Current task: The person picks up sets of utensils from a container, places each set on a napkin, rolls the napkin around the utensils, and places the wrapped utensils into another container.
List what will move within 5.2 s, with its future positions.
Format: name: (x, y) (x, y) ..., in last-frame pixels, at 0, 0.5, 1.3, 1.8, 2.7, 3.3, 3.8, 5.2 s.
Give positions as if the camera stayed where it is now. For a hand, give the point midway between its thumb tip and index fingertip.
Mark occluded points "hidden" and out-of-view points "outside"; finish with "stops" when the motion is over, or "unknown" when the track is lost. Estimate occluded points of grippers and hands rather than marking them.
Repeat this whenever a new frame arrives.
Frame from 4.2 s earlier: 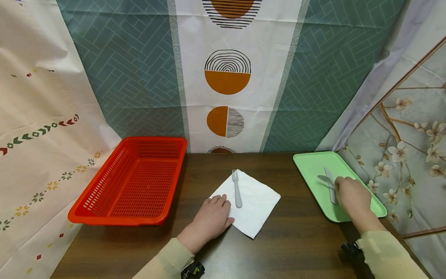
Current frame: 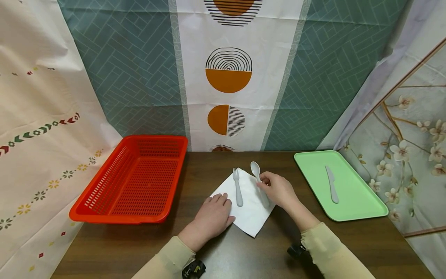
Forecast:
gray plastic spoon: (260, 184) (253, 184) (246, 183) stops
right hand: (257, 183) (250, 182) (243, 179) (243, 179) (244, 179) (243, 180) (243, 180) (247, 182)

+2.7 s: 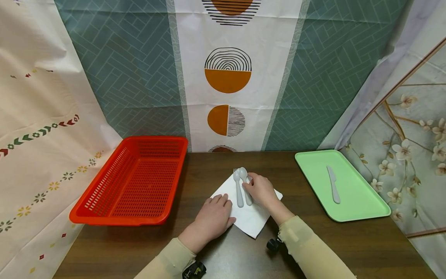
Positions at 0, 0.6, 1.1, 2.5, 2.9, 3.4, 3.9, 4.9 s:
right hand: (244, 179) (244, 180) (243, 180) (247, 182) (252, 182) (258, 183) (265, 181) (280, 179)

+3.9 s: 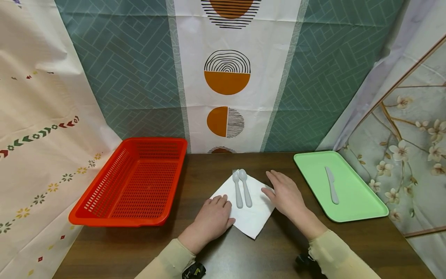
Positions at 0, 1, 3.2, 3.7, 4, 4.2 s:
right hand: (264, 182) (279, 180) (307, 181) (312, 180) (317, 181) (319, 181)

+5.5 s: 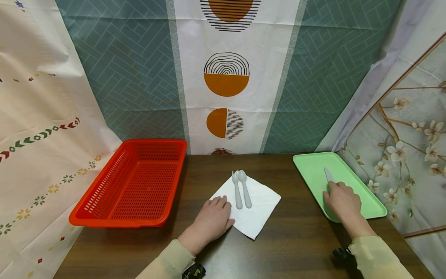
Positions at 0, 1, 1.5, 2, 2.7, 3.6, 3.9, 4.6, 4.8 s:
gray plastic knife: (330, 181) (329, 182) (329, 183) (329, 183) (327, 183) (324, 180) (322, 180) (315, 179) (313, 179)
right hand: (327, 188) (332, 187) (333, 188) (333, 189) (331, 188) (325, 185) (323, 184) (315, 183) (313, 182)

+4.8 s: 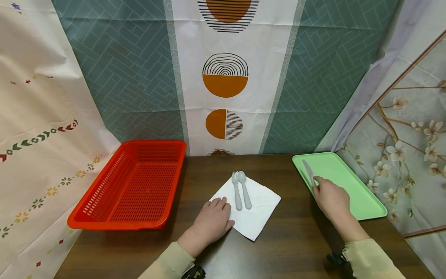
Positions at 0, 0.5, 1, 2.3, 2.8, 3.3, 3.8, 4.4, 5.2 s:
gray plastic knife: (312, 179) (306, 179) (298, 179) (273, 182) (263, 184) (257, 185) (255, 187) stops
right hand: (312, 183) (306, 183) (298, 183) (274, 185) (263, 187) (258, 188) (254, 187) (251, 188) (251, 190)

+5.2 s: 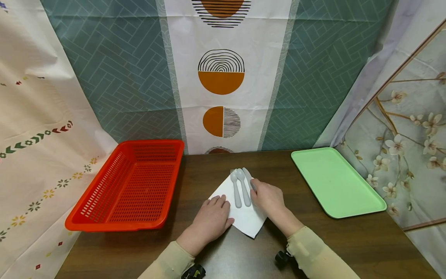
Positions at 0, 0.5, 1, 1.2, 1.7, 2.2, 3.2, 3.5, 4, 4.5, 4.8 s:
left hand: (228, 213) (228, 213) (228, 213) (228, 213) (228, 213) (234, 220) (234, 224) (234, 223) (235, 220) (232, 213) (231, 208)
right hand: (250, 187) (249, 190) (248, 191) (249, 190) (253, 197) (257, 211) (261, 218) (260, 216) (260, 213) (260, 209) (259, 204)

